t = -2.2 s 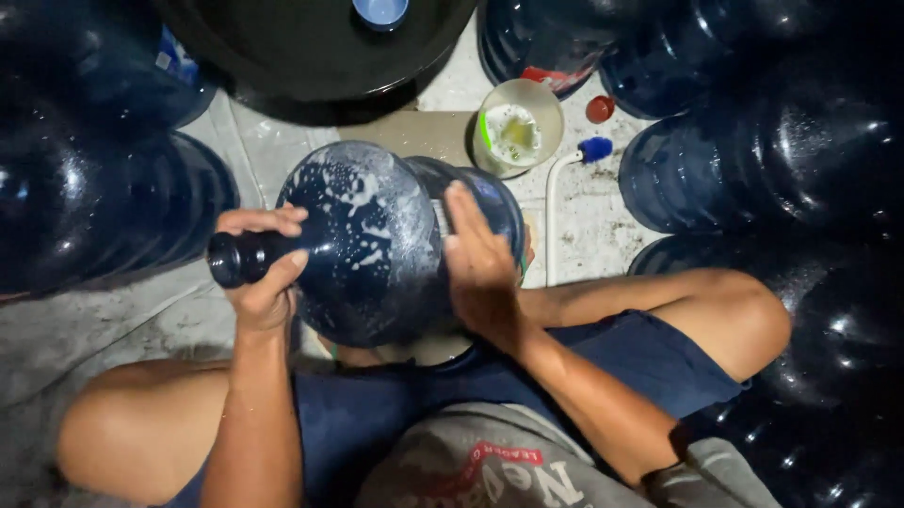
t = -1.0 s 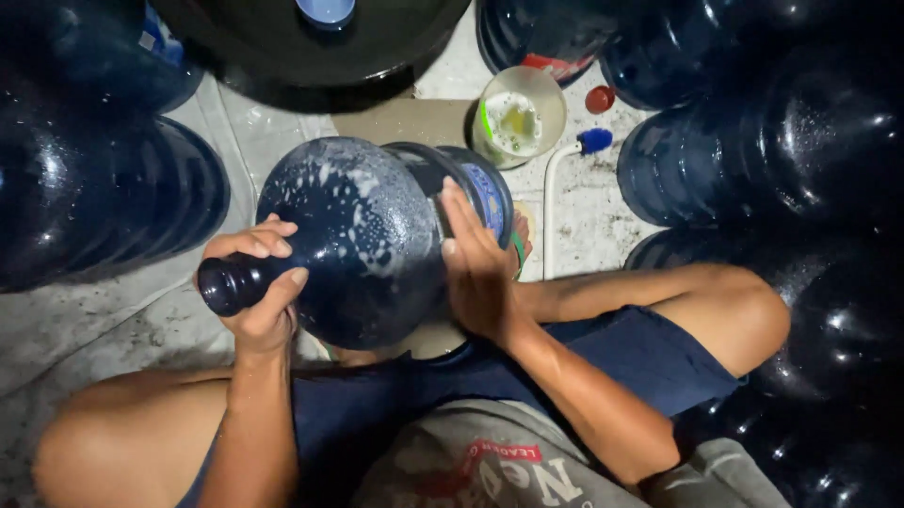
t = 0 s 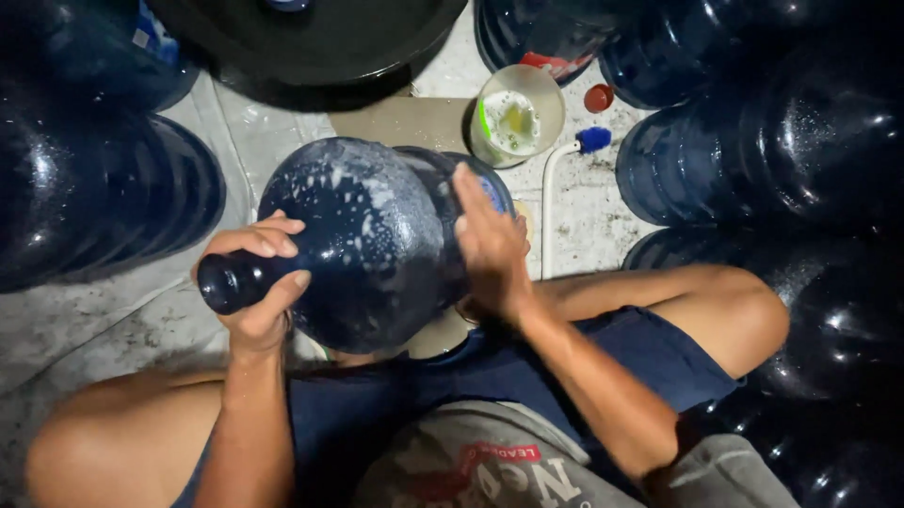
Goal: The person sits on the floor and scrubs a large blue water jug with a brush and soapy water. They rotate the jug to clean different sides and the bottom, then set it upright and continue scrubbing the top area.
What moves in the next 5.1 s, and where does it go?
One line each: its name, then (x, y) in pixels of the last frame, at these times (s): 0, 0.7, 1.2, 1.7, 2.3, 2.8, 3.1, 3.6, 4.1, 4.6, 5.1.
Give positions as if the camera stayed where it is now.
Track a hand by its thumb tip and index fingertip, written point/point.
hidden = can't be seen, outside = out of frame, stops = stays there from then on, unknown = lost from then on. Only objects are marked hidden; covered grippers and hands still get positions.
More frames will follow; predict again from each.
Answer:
large blue water jug: (371, 243) (356, 226) (332, 216) (338, 227) (340, 232) (329, 211) (329, 209) (319, 215) (322, 213) (341, 229) (340, 211)
small hand scrub brush: (462, 202) (516, 105) (428, 201) (416, 188) (415, 182) (432, 235) (426, 227) (424, 219) (388, 196) (390, 143) (424, 258)
left hand: (314, 265)/(270, 255) (260, 220)/(211, 213) (262, 245)/(202, 252) (276, 266)/(228, 266) (276, 268)/(241, 263) (265, 247)/(210, 253) (267, 248)/(210, 252) (213, 235)/(147, 218) (231, 248)/(177, 238) (285, 249)/(231, 239) (258, 239)/(200, 236)
right hand: (462, 223)/(455, 176) (512, 118)/(517, 113) (453, 199)/(459, 155) (428, 207)/(425, 156) (431, 205)/(418, 155) (431, 258)/(454, 216) (422, 246)/(454, 200) (424, 240)/(430, 192) (402, 218)/(399, 165) (394, 157)/(377, 126) (419, 271)/(417, 226)

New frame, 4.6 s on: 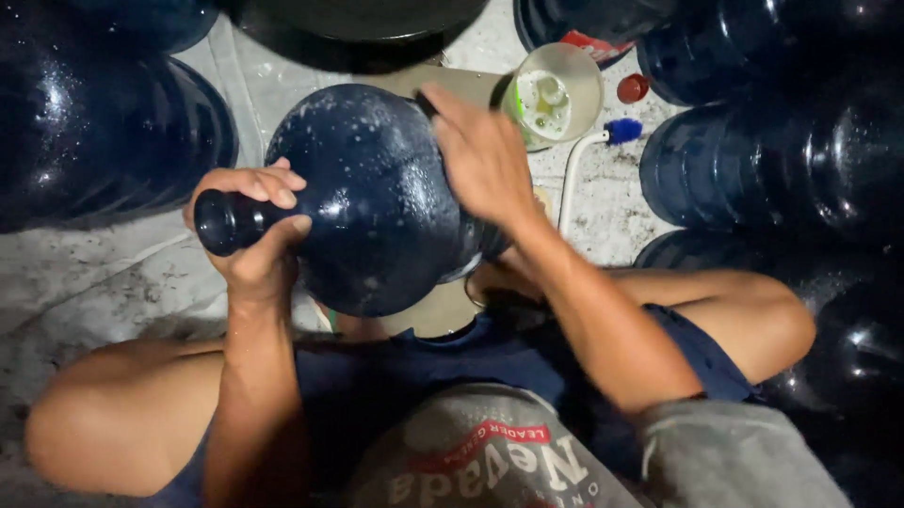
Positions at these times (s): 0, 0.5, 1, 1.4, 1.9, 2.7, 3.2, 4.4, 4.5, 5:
large blue water jug: (374, 199) (372, 181) (376, 212) (373, 201) (367, 238) (385, 194) (405, 215) (408, 222) (405, 222) (393, 240)
small hand scrub brush: (431, 113) (455, 238) (452, 137) (472, 162) (458, 171) (464, 244) (461, 109) (519, 233) (497, 169) (500, 251)
left hand: (315, 216)/(259, 200) (285, 203)/(226, 194) (272, 192)/(227, 197) (277, 208)/(222, 202) (281, 202)/(226, 205) (308, 217)/(250, 208) (339, 238)/(287, 222) (343, 263)/(302, 246) (343, 260)/(302, 243) (292, 222)/(241, 212)
right hand: (434, 128)/(418, 93) (447, 250)/(451, 204) (460, 148)/(445, 115) (473, 189)/(474, 140) (460, 188)/(452, 153) (468, 260)/(462, 206) (475, 126)/(450, 100) (529, 227)/(517, 186) (517, 172)/(501, 141) (494, 265)/(511, 216)

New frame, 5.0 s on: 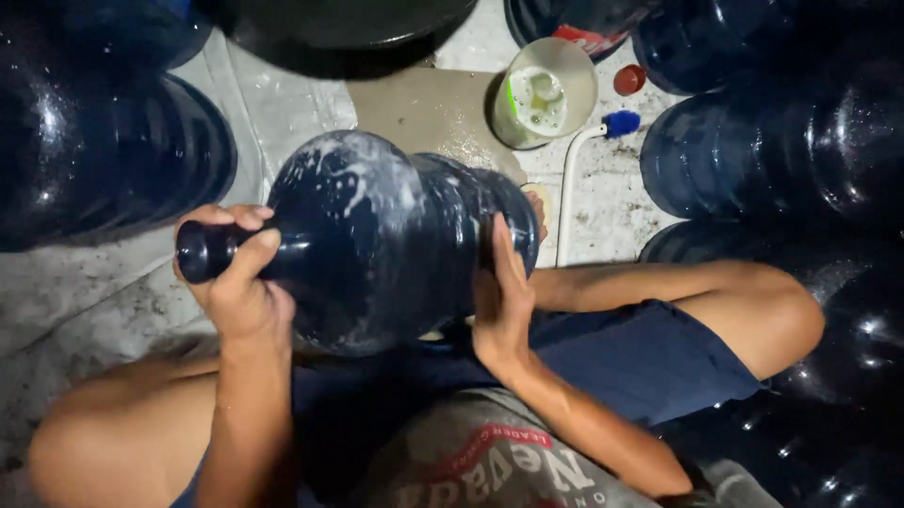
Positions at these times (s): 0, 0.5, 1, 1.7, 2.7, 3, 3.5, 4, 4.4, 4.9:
large blue water jug: (379, 243) (386, 216) (370, 187) (352, 206) (329, 198) (329, 196) (324, 217) (319, 203) (318, 217) (300, 189)
small hand scrub brush: (489, 248) (448, 139) (463, 223) (441, 124) (538, 93) (535, 78) (438, 134) (469, 138) (458, 153) (454, 149)
left hand: (274, 229)/(221, 223) (322, 236)/(269, 222) (290, 203)/(231, 201) (322, 210)/(284, 201) (166, 185)/(122, 189) (167, 189)/(124, 206) (188, 223)/(143, 231) (208, 239)/(153, 226) (187, 223)/(136, 229) (210, 240)/(148, 212)
right hand: (484, 263)/(497, 213) (467, 166)/(455, 146) (458, 239)/(469, 186) (444, 165)/(427, 109) (536, 101)/(540, 82) (529, 90)/(525, 74) (459, 147)/(448, 119) (472, 148)/(473, 113) (465, 165)/(465, 134) (461, 162)/(464, 126)

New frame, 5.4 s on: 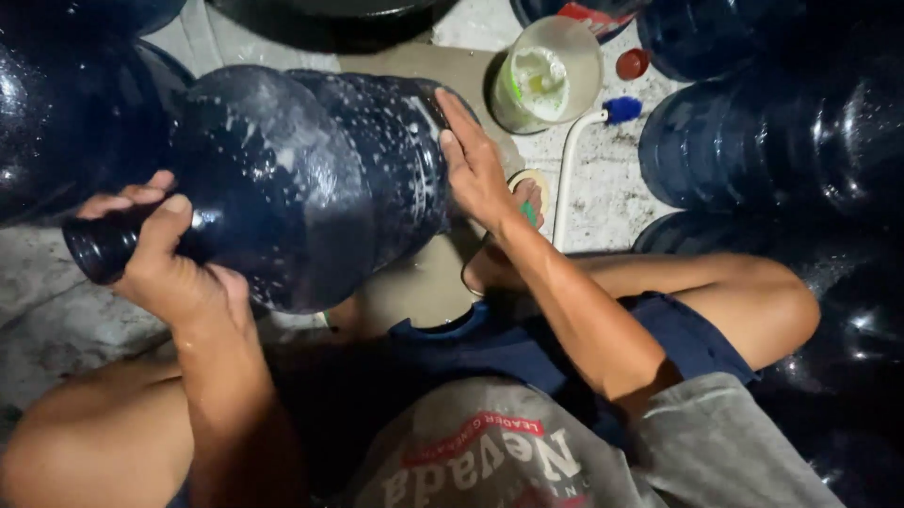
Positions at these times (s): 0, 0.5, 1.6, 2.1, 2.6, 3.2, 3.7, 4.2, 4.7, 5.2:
large blue water jug: (304, 183) (306, 187) (309, 182) (340, 206) (306, 167) (298, 201) (301, 215) (281, 216) (277, 207) (269, 187)
small hand scrub brush: (438, 114) (452, 134) (460, 180) (390, 105) (465, 179) (449, 207) (397, 118) (450, 144) (443, 133) (443, 241)
left hand: (185, 206)/(128, 212) (191, 216)/(138, 213) (162, 211)/(111, 204) (227, 235)/(167, 218) (223, 248)/(151, 224) (164, 223)/(109, 215) (175, 224)/(120, 218) (168, 230)/(110, 223) (147, 216)/(84, 219) (114, 215)/(80, 220)
right hand: (449, 133)/(445, 94) (462, 150)/(461, 110) (460, 191)/(462, 157) (398, 102)/(378, 115) (465, 189)/(467, 150) (455, 217)/(457, 179) (405, 130)/(388, 114) (458, 142)/(449, 124) (444, 134)/(437, 118) (456, 258)/(448, 230)

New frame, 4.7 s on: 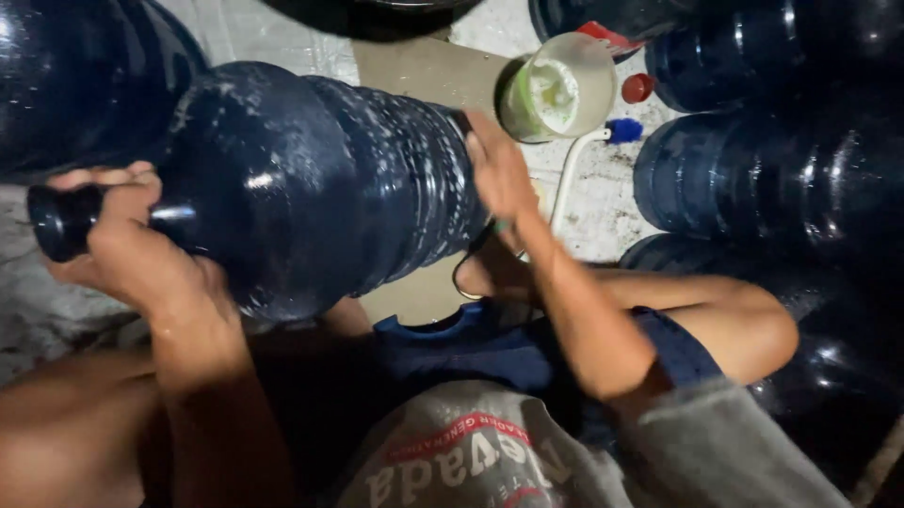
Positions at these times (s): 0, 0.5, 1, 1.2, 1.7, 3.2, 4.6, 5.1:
large blue water jug: (297, 190) (291, 169) (315, 234) (334, 242) (323, 209) (312, 181) (328, 173) (335, 173)
small hand scrub brush: (463, 131) (445, 239) (487, 160) (459, 164) (491, 196) (465, 128) (500, 130) (508, 152)
left hand: (157, 187)/(90, 184) (124, 183)/(83, 184) (159, 181)/(96, 194) (195, 221)/(134, 210) (170, 204)/(113, 208) (186, 170)/(132, 171) (180, 153)/(130, 166) (212, 157)/(154, 170)
right hand: (466, 133)/(458, 115) (456, 258)/(450, 229) (500, 177)/(494, 144) (466, 169)/(454, 148) (492, 204)/(498, 171) (472, 159)/(469, 123) (503, 143)/(508, 110) (513, 163)/(519, 134)

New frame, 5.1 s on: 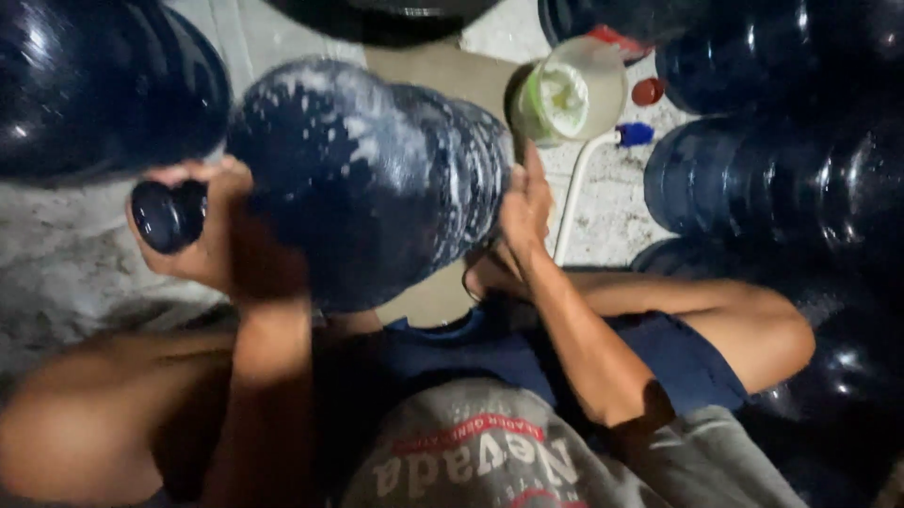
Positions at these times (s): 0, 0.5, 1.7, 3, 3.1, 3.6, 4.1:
large blue water jug: (347, 183) (363, 158) (375, 160) (345, 151) (348, 155) (415, 155) (384, 189)
small hand scrub brush: (517, 161) (521, 146) (507, 133) (485, 143) (508, 157) (614, 79) (556, 93)
left hand: (231, 169)/(176, 181) (271, 161)/(211, 144) (305, 157)/(240, 107) (229, 152)/(182, 147) (233, 149)/(186, 144) (376, 154)/(333, 113) (160, 153)/(137, 161)
right hand: (522, 172)/(528, 144) (526, 166)/(539, 139) (514, 160)/(523, 126) (479, 170)/(493, 143) (513, 179)/(521, 145) (626, 98)/(628, 83) (544, 112)/(542, 111)

